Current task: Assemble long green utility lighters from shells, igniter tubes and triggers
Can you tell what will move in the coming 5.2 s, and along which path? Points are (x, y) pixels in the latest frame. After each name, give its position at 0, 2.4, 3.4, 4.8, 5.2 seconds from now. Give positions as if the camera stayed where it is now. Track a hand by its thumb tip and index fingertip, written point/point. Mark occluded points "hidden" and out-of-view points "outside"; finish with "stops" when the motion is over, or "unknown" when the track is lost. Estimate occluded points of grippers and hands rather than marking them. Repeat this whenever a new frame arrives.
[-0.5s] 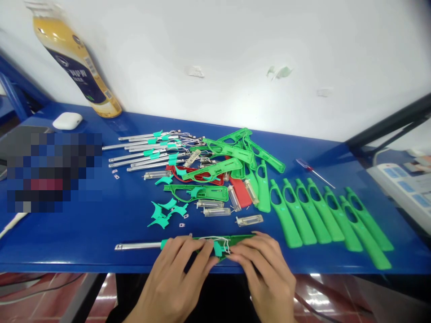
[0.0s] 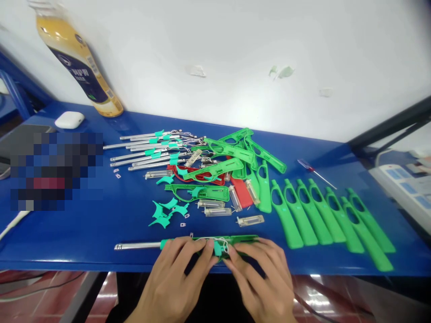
clear plastic fuel tank: (251, 220) (251, 220) (247, 220) (245, 253) (227, 263)
small purple-handled screwdriver: (312, 170) hidden hidden (283, 297) (269, 319)
tiny metal clip: (182, 225) (182, 225) (182, 225) (204, 242) (214, 264)
left hand: (204, 263)/(214, 252) (162, 221)/(179, 215) (164, 218)/(174, 210) (197, 236)/(202, 242) (214, 262)/(217, 269)
right hand: (237, 258)/(229, 254) (284, 247)/(283, 239) (278, 228)/(250, 215) (260, 260)/(240, 247) (250, 271)/(226, 256)

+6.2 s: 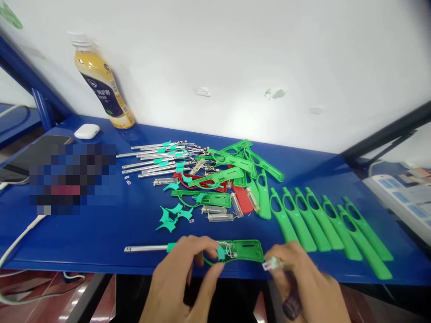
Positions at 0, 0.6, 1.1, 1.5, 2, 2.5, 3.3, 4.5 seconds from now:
green lighter body with metal igniter tube: (215, 250) (214, 249) (216, 244) (223, 244) (220, 246) (220, 248) stops
clear plastic fuel tank: (234, 266) (243, 258) (245, 253) (252, 241) (244, 245) (241, 248) (239, 247) (242, 250)
small purple-handled screwdriver: (257, 289) (260, 271) (261, 267) (266, 258) (256, 256) (253, 261) (258, 269) (264, 271)
tiny metal clip: (226, 268) (236, 263) (237, 259) hidden hidden hidden hidden hidden
left hand: (215, 259)/(217, 255) (214, 250)/(224, 239) (216, 243)/(229, 238) (218, 243)/(231, 240) (217, 245)/(230, 241) (217, 249)/(230, 241) (214, 247)/(230, 242) (223, 264)/(229, 251)

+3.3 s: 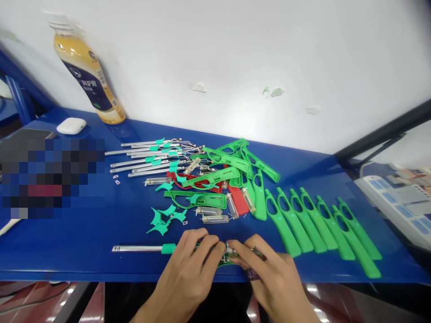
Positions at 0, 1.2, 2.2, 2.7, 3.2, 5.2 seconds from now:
green lighter cover shell: (282, 225) (282, 225) (282, 225) (282, 225) (281, 225) (285, 252)
small purple-handled screwdriver: (253, 274) (259, 276) (259, 280) (320, 248) (316, 266) hidden
left hand: (209, 252)/(225, 246) (217, 270)/(224, 255) (216, 266)/(228, 258) (212, 263)/(227, 255) (211, 264)/(226, 250) (193, 250)/(208, 244)
right hand: (259, 262)/(228, 244) (265, 262)/(232, 248) (269, 271)/(230, 247) (294, 230)/(290, 225) (287, 248)/(295, 236) unknown

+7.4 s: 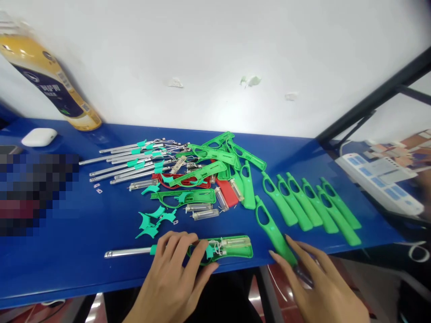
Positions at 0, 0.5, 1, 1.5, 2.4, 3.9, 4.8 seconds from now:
green lighter body with metal igniter tube: (205, 249) (205, 249) (204, 247) (205, 247) (203, 253) (206, 251) (209, 262)
green lighter cover shell: (275, 234) (295, 246) (321, 261) (286, 233) (217, 251) (219, 248) (226, 258)
small purple-handled screwdriver: (304, 277) (326, 278) (352, 280) (319, 263) (264, 272) (259, 267) (273, 279)
left hand: (209, 256)/(209, 243) (209, 256)/(211, 244) (208, 256)/(210, 245) (207, 256)/(210, 241) (174, 253)/(190, 235) (163, 257)/(191, 238) (153, 276)/(182, 253)

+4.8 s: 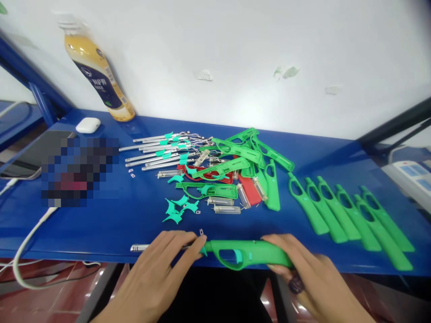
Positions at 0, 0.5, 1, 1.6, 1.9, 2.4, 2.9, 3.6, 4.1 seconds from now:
green lighter body with metal igniter tube: (229, 254) (226, 267) (227, 271) (220, 247) (221, 247) (207, 239) (213, 243) (214, 241) (222, 241)
green lighter cover shell: (248, 253) (249, 270) (243, 267) (236, 256) (236, 255) (225, 246) (229, 250) (233, 247) (241, 245)
small purple-handled screwdriver: (296, 284) (305, 313) (294, 262) (285, 222) (276, 213) (296, 224) (298, 248) (282, 248) (285, 248)
left hand: (176, 257)/(204, 241) (171, 258)/(206, 246) (186, 281)/(212, 259) (182, 264)/(205, 248) (195, 265)/(221, 251) (173, 258)/(206, 242) (200, 263)/(222, 246) (205, 252)/(236, 241) (217, 255)/(233, 236)
right hand: (279, 259)/(262, 241) (272, 294)/(260, 257) unknown

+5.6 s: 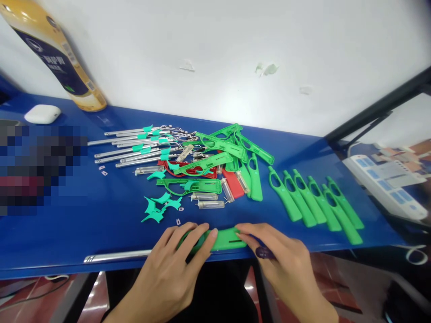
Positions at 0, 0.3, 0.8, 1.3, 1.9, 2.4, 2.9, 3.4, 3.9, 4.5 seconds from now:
small purple-handled screwdriver: (263, 252) (266, 254) (328, 234) (318, 232) (294, 227) (275, 236) (275, 237) (278, 234) (277, 234) (276, 230)
right hand: (252, 237)/(238, 230) (256, 239)/(241, 236) (377, 227)/(338, 261) (347, 221)/(317, 254) (318, 222)/(284, 240) (297, 240)/(273, 238) (278, 235)/(277, 232) (288, 232)/(283, 211) (275, 233)/(278, 223) (276, 229)/(282, 219)

